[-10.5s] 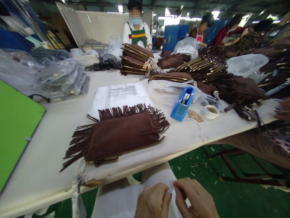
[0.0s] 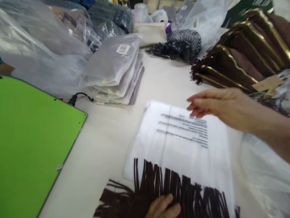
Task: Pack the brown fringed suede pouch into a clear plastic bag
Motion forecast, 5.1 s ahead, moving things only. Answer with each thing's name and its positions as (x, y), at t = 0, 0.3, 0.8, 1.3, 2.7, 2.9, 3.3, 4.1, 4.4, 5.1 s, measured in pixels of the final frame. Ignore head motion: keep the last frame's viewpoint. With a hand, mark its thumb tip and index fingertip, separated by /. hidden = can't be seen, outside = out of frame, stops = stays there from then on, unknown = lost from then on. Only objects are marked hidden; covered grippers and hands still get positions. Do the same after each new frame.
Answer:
brown fringed suede pouch: (181, 211) (181, 211) (181, 211) (181, 211) outside outside outside outside outside outside

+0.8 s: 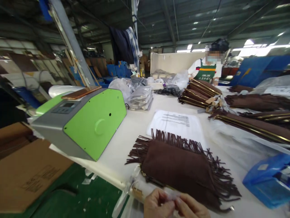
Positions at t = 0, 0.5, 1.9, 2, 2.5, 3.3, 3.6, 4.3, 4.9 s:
brown fringed suede pouch: (178, 170) (178, 170) (186, 172) (184, 171) (184, 171) (185, 172) (184, 172) stops
small clear plastic sleeve: (171, 199) (126, 213) outside outside outside (135, 212) (135, 214) (139, 200) (143, 202)
left hand: (174, 202)/(168, 203) (128, 202)/(131, 214) outside outside (146, 215)/outside (141, 196)/(139, 205) (138, 200)/(137, 212) (140, 189)/(140, 189) (140, 186)/(140, 192)

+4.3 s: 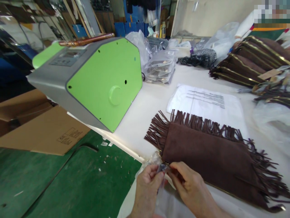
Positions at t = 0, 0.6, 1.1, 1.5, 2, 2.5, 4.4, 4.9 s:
brown fringed suede pouch: (207, 157) (210, 160) (210, 158) stops
small clear plastic sleeve: (162, 180) (168, 183) (166, 183) (167, 181) (165, 181) (160, 178) hidden hidden
left hand: (165, 171)/(162, 168) (162, 166)/(163, 172) (163, 163)/(162, 162) (162, 158)/(159, 157) (171, 167)/(169, 172) (166, 166)/(167, 171) unknown
right hand: (173, 173)/(169, 172) (172, 167)/(169, 171) (171, 167)/(165, 178) (170, 165)/(165, 170) (173, 171)/(169, 170) (171, 167)/(168, 168) unknown

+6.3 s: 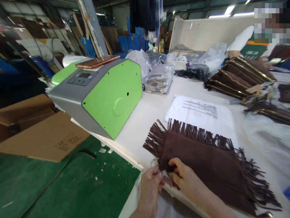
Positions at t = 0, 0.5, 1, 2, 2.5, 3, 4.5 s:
small clear plastic sleeve: (163, 177) (160, 188) (160, 187) (162, 185) (164, 187) stops
left hand: (161, 174)/(162, 176) (160, 175)/(161, 175) (163, 176)/(164, 175) (165, 178)/(164, 180) unknown
right hand: (171, 174)/(168, 171) (169, 178)/(170, 178) (169, 178)/(169, 175) (179, 189)/(177, 189) (246, 212)/(239, 197) outside (196, 188)/(188, 176)

